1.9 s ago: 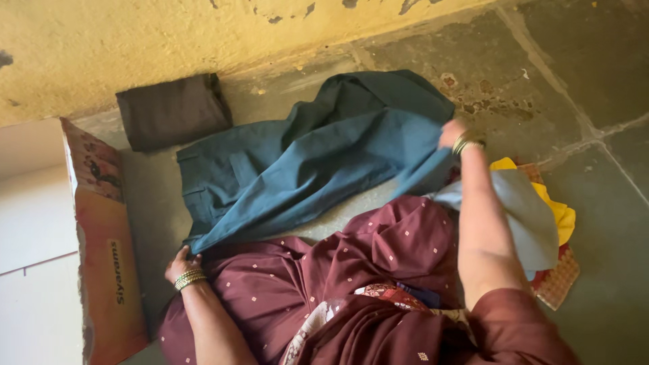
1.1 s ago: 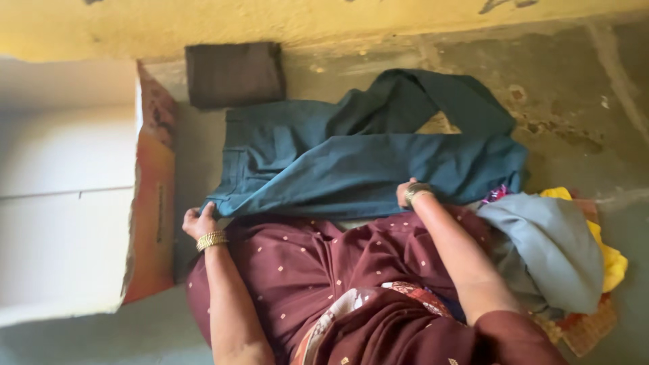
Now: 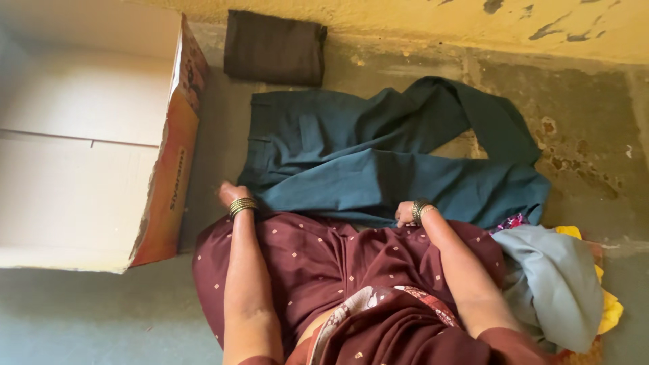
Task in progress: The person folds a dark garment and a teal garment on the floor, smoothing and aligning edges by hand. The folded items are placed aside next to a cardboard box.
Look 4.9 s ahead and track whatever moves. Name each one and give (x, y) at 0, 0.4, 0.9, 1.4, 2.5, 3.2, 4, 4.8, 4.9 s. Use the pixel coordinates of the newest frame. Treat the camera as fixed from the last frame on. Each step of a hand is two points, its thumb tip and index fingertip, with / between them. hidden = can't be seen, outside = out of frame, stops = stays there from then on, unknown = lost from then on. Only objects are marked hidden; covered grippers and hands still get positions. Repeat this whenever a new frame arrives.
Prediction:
teal trousers: (383, 162) (387, 162) (390, 159) (393, 143) (385, 164) (383, 166) (390, 165) (395, 149) (388, 152)
left hand: (235, 187)/(230, 184) (239, 183)/(225, 183) (256, 165)/(243, 163) (294, 178)/(294, 164) (258, 154)/(269, 159) (278, 186)/(286, 173) (262, 157)/(259, 143) (260, 170)/(253, 163) (255, 171)/(249, 164)
right hand: (396, 230)/(399, 228) (393, 222)/(398, 216) (377, 200)/(380, 195) (323, 100)/(326, 76) (327, 208)/(317, 202) (328, 210)/(328, 199) (339, 195)/(336, 185) (365, 172)/(377, 152) (375, 175)/(387, 154)

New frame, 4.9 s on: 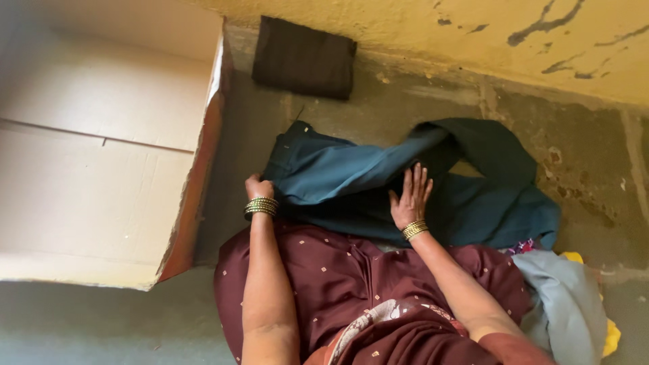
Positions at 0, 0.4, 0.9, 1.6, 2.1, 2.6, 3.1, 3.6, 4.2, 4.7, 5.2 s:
teal trousers: (406, 172) (406, 187) (395, 175) (389, 185) (383, 184) (384, 186) (380, 185) (390, 182) (385, 182) (377, 184) (379, 179)
left hand: (267, 181)/(261, 173) (277, 186)/(260, 184) (255, 183)/(240, 182) (240, 185)/(228, 182) (233, 187)/(223, 185) (233, 182)/(220, 184) (233, 181)/(220, 180) (232, 182)/(218, 182) (230, 179)/(217, 181) (231, 179)/(200, 178) (256, 186)/(253, 185)
right hand: (391, 194)/(405, 175) (408, 193)/(415, 193) (369, 190)/(384, 172) (449, 212)/(460, 208) (464, 221)/(490, 204) (489, 221)/(497, 227) (455, 179)/(459, 173) (438, 147)/(447, 133) (502, 238)/(513, 230) (495, 227)/(498, 231) (504, 214)/(498, 219)

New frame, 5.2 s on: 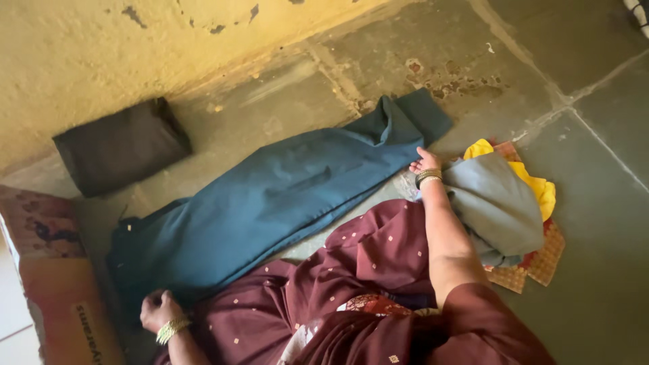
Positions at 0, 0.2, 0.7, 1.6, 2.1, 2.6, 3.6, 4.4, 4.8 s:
teal trousers: (284, 193) (285, 190) (277, 199) (281, 200) (296, 191) (284, 190) (289, 192) (284, 196) (289, 206)
left hand: (164, 289)/(161, 290) (166, 292)/(164, 291) (171, 298)/(173, 295) (175, 300)/(177, 295) (181, 285)/(179, 284) (256, 255)/(251, 250) (241, 248)/(236, 244) (146, 296)/(134, 299) (143, 309)/(114, 342)
right hand: (416, 142)/(418, 149) (410, 134)/(412, 137) (325, 213)/(307, 214) (345, 148)/(357, 155) (412, 151)/(416, 152) (315, 203)/(315, 198) (307, 235)/(302, 224) (311, 230)/(307, 229) (301, 209)/(302, 198)

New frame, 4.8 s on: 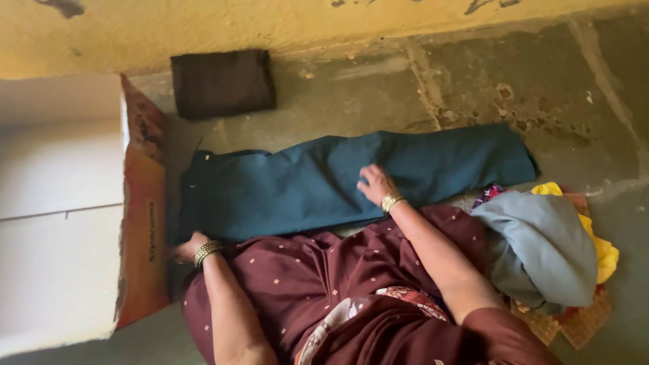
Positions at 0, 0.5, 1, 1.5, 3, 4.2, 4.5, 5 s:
teal trousers: (350, 180) (342, 175) (346, 170) (361, 167) (357, 165) (395, 169) stops
left hand: (197, 228)/(167, 247) (187, 227)/(158, 242) (192, 223)/(175, 249) (193, 219)/(170, 253) (190, 210)/(192, 207) (330, 223)/(332, 209) (334, 236)/(337, 219) (327, 210)/(320, 204)
right hand: (359, 187)/(363, 177) (378, 166)/(389, 143) (377, 170)/(386, 150) (343, 207)/(343, 171) (322, 204)/(313, 180) (337, 181)/(338, 177) (340, 178)/(334, 177) (327, 195)/(325, 178)

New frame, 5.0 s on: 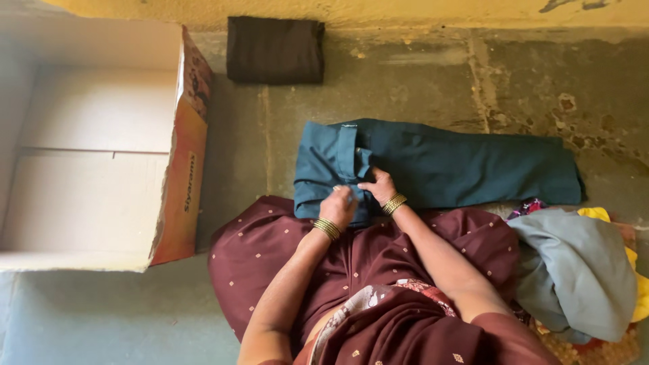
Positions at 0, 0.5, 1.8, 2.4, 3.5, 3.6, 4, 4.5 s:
teal trousers: (431, 167) (422, 162) (419, 159) (420, 159) (422, 162) (423, 161) (432, 161) (403, 154)
left hand: (356, 199)/(349, 192) (312, 171)/(303, 161) (314, 177)/(313, 163) (318, 178)/(316, 174) (325, 177)/(326, 171) (322, 177)/(317, 171) (318, 183)/(297, 178) (280, 178)/(261, 172)
right hand: (357, 185)/(358, 167) (345, 185)/(342, 163) (332, 181)/(320, 176) (340, 181)/(334, 173) (342, 182)/(341, 155) (355, 166)/(361, 143) (382, 157)/(381, 165) (326, 168)/(341, 135)

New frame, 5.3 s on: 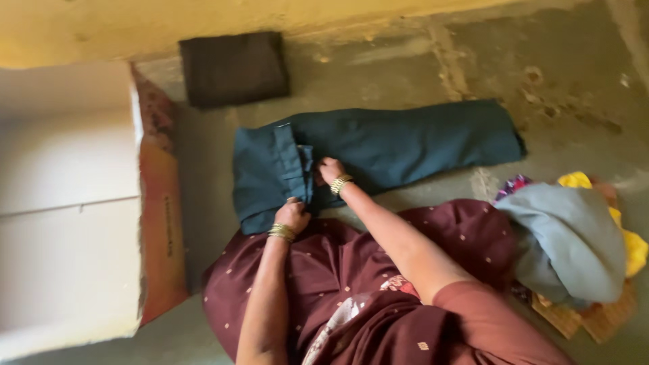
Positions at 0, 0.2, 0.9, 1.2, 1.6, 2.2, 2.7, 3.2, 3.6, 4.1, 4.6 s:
teal trousers: (370, 152) (367, 154) (360, 156) (364, 152) (360, 148) (365, 148) (356, 153) (374, 154) (368, 151) (320, 161) (358, 159)
left hand: (307, 213)/(303, 209) (311, 206)/(298, 197) (342, 208)/(342, 190) (345, 214)/(349, 187) (344, 205)/(342, 186) (339, 203)/(341, 193) (335, 193)/(327, 170) (297, 184)/(277, 163) (183, 196)/(178, 186) (160, 200)/(150, 187) (191, 167)/(178, 158)
right hand: (317, 163)/(313, 166) (317, 176)/(314, 173) (498, 154)/(490, 163) (498, 146)/(500, 150) (500, 146)/(515, 151) (537, 119)/(547, 120) (506, 138)/(513, 144) (492, 105)/(500, 105) (508, 80)/(507, 71) (477, 137)/(490, 138) (548, 157)/(555, 161)

